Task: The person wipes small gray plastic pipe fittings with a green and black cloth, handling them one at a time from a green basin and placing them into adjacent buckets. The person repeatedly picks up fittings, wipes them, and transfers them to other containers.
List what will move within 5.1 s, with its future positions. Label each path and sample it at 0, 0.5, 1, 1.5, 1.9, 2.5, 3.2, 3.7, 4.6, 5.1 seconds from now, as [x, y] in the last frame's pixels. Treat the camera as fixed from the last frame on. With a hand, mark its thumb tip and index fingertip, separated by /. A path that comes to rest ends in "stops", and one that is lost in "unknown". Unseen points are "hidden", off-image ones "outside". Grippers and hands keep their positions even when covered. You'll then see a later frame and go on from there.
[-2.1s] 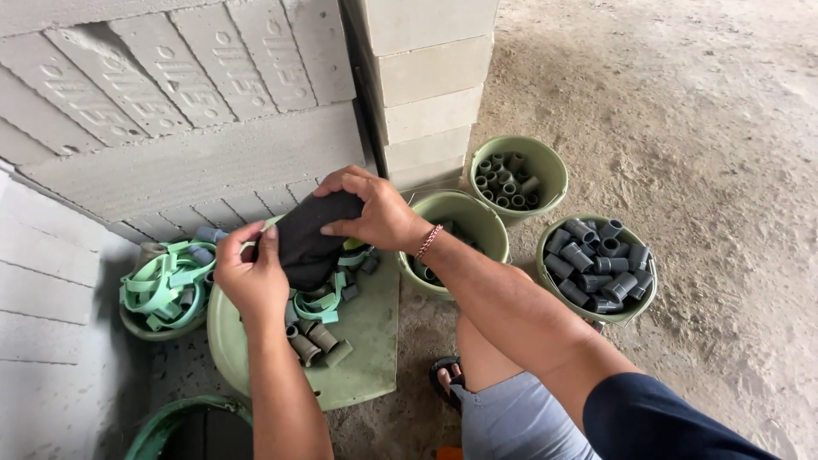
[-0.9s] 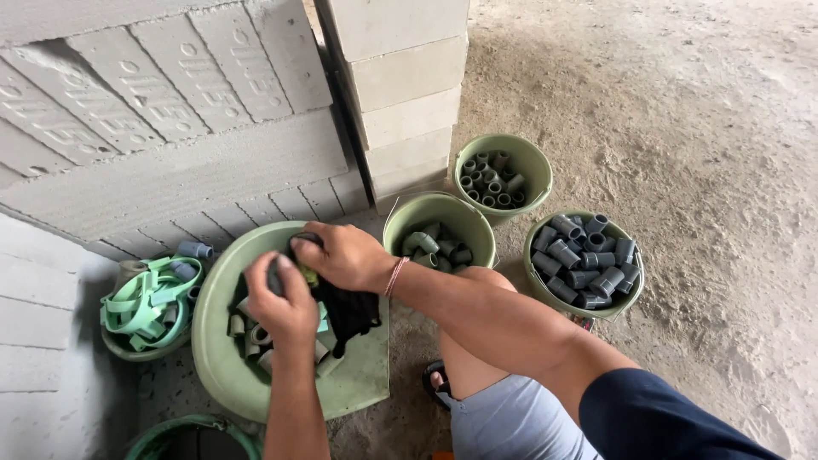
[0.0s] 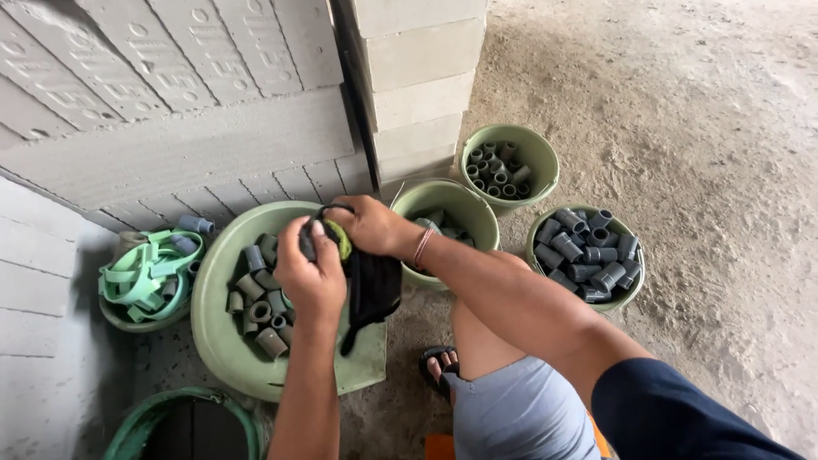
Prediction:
green and black cloth: [363, 271] [358, 273] [354, 272] [321, 253] [322, 230] [343, 237] [288, 209] [300, 191] [253, 236] [303, 242]
gray pipe fitting: hidden hidden hidden [309, 206] [396, 156] hidden hidden hidden hidden hidden
gray elbow pipe fitting: hidden hidden hidden hidden hidden hidden hidden hidden [250, 260] [283, 246]
left hand: [308, 230]/[303, 221] [303, 226]/[304, 221] [286, 232]/[297, 228] [265, 224]/[273, 220] [274, 218]/[286, 229] [297, 216]/[311, 216] [195, 254]/[189, 243] [282, 286]/[271, 268] [247, 245]/[245, 241] [283, 251]/[257, 239]
right hand: [319, 215]/[324, 223] [323, 218]/[323, 224] [321, 219]/[315, 228] [307, 220]/[308, 195] [393, 181]/[395, 145] [354, 221]/[359, 220] [288, 181]/[295, 185] [321, 190]/[312, 165] [256, 259]/[236, 219] [275, 212]/[286, 211]

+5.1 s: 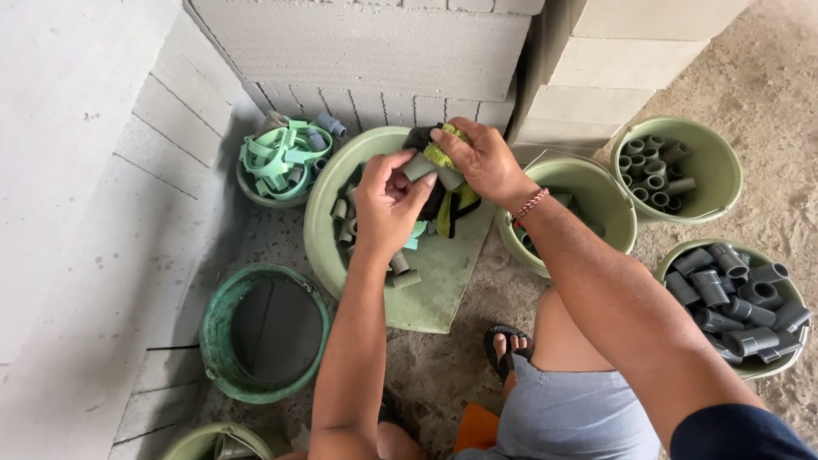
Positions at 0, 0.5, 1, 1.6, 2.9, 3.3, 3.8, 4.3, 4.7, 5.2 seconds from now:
green and black cloth: [447, 174] [425, 153] [446, 182] [450, 191] [445, 170] [427, 147] [424, 143] [435, 181] [465, 192] [579, 80]
gray elbow pipe fitting: [429, 170] [402, 165] [416, 151] [422, 160] [408, 159] [394, 157] [406, 166] [419, 165] [428, 164] [550, 206]
left hand: [431, 176]/[410, 154] [408, 162]/[408, 167] [417, 165]/[415, 141] [429, 171]/[422, 157] [416, 164]/[400, 134] [404, 169]/[383, 138] [399, 156]/[411, 166] [397, 157]/[406, 172] [417, 170]/[416, 156] [552, 212]/[530, 181]
right hand: [436, 133]/[440, 136] [415, 167]/[408, 131] [436, 135]/[428, 132] [436, 140]/[430, 137] [438, 134]/[424, 130] [417, 166]/[416, 125] [419, 167]/[407, 139] [418, 172]/[427, 136] [457, 119]/[455, 121] [636, 44]/[644, 38]

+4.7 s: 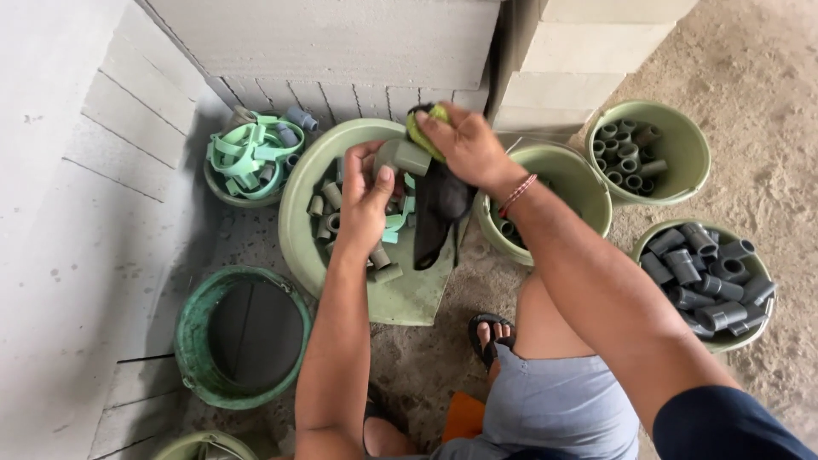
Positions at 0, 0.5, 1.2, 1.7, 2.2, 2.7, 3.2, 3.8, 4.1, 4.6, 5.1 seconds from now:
green and black cloth: [437, 187] [546, 66] [488, 77] [449, 93] [404, 154] [409, 164] [414, 194] [413, 207] [423, 215] [443, 220] [445, 227]
gray elbow pipe fitting: [401, 158] [526, 194] stops
gray elbow pipe fitting: hidden hidden hidden [364, 165] [376, 172] [377, 176] hidden hidden hidden hidden hidden
left hand: [386, 166]/[385, 152] [528, 201]/[504, 171] [368, 184]/[365, 182] [361, 171]/[363, 169] [375, 171]/[382, 160] [398, 181]/[389, 158] [397, 171]/[380, 155] [374, 158]/[376, 174] [379, 158]/[373, 163] [399, 163]/[392, 163] [410, 163]/[401, 158]
right hand: [424, 112]/[422, 114] [598, 28]/[608, 21] [530, 32]/[509, 42] [464, 69]/[454, 62] [397, 176]/[385, 136] [389, 167]/[400, 130] [387, 167]/[391, 147] [394, 191]/[389, 170] [399, 170]/[395, 164] [419, 164]/[413, 167] [421, 154]/[409, 161]

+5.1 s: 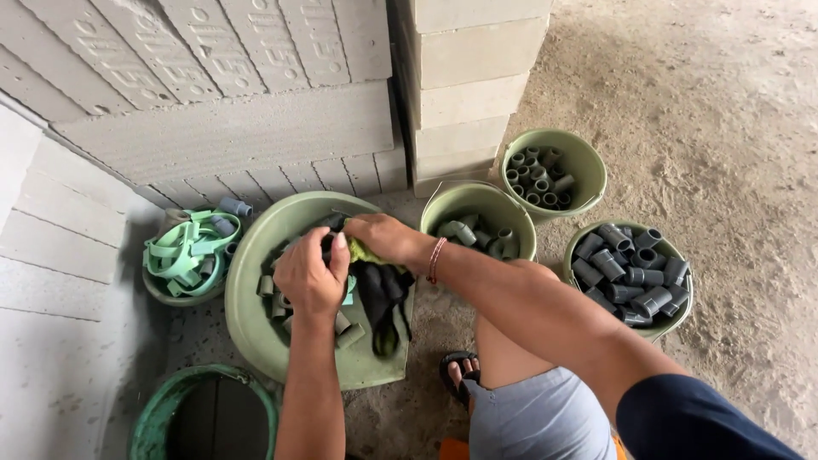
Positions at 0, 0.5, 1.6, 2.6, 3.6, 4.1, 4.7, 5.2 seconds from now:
green and black cloth: [378, 281] [376, 274] [368, 216] [339, 222] [416, 179] [472, 131] [419, 151] [375, 170]
gray elbow pipe fitting: hidden hidden [343, 216] hidden [364, 199] [455, 233] stops
left hand: [328, 233]/[321, 230] [327, 232]/[319, 227] [339, 221]/[319, 199] [313, 226]/[324, 230] [351, 210]/[348, 208] [436, 239]/[421, 225] [315, 269]/[310, 264] [303, 254]/[290, 253]
right hand: [339, 222]/[333, 229] [346, 212]/[343, 218] [353, 176]/[352, 184] [335, 223]/[328, 187] [433, 131]/[425, 132] [541, 100]/[551, 75] [443, 127]/[434, 122] [408, 127]/[377, 125]

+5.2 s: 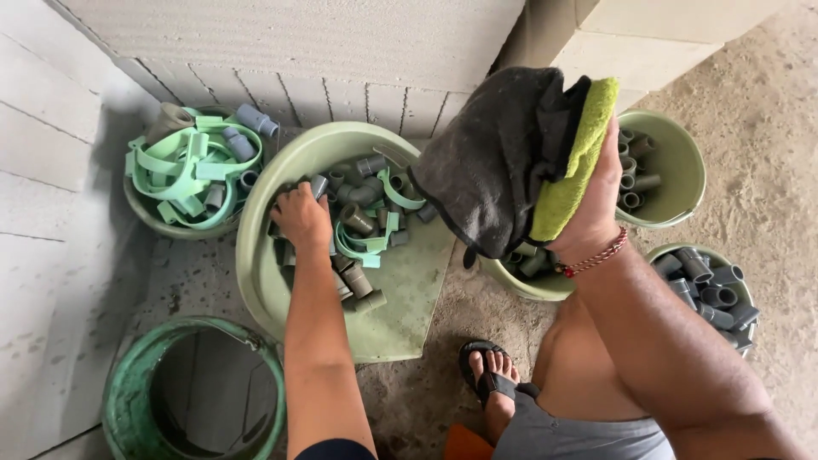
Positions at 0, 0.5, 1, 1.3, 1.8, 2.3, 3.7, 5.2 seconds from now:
green and black cloth: [514, 158] [484, 161] [440, 280] [397, 298] [398, 293] [473, 214] [423, 298] [445, 233]
blue-gray straight pipe coupling: [317, 187] [354, 192] hidden hidden hidden [447, 397] hidden [465, 299]
left hand: [322, 196]/[306, 192] [320, 170]/[334, 162] [408, 266]/[404, 250] [354, 243]/[371, 260] [375, 251]/[384, 271] [340, 276]/[352, 257] [361, 232]/[390, 258] [373, 234]/[389, 217]
right hand: [604, 111]/[538, 87] [555, 139]/[486, 103] [431, 224]/[416, 195] [394, 307]/[387, 254] [400, 295]/[395, 246] [520, 168]/[479, 147] [432, 292]/[411, 236] [453, 210]/[450, 158]

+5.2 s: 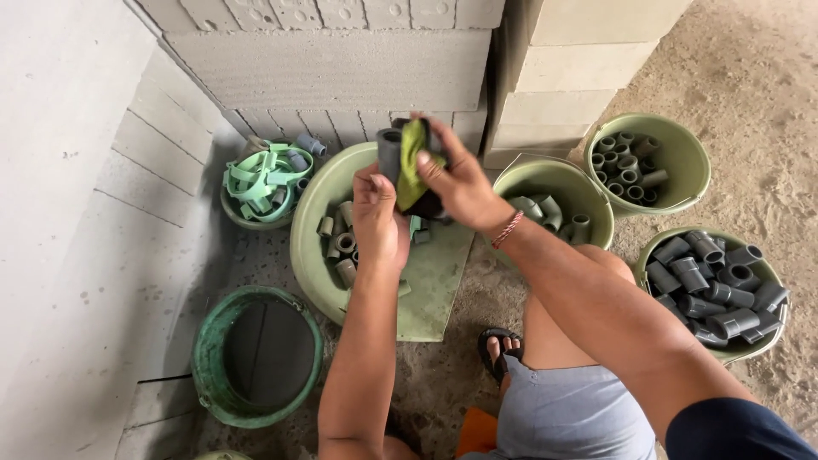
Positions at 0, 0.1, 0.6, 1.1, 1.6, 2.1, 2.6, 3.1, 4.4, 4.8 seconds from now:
green and black cloth: [417, 169] [416, 170] [443, 175] [461, 147] [629, 62] [639, 151] [629, 171] outside outside [564, 146]
blue-gray straight pipe coupling: [390, 153] [390, 151] [417, 179] [440, 187] [511, 173] [527, 149] [582, 131] [782, 207] hidden hidden
left hand: [371, 175]/[384, 168] [386, 173]/[394, 167] [419, 193]/[404, 160] [428, 174]/[431, 176] [507, 188]/[491, 176] [510, 148]/[523, 142] [550, 124]/[550, 122] [776, 204]/[765, 173] [710, 225]/[708, 200] [432, 169]/[432, 165]
right hand: [417, 148]/[416, 118] [401, 166]/[399, 131] [426, 142]/[421, 148] [453, 162]/[464, 144] [614, 73]/[658, 37] [647, 116]/[640, 112] [597, 161]/[609, 108] [787, 225]/[806, 195] outside [584, 123]/[573, 116]

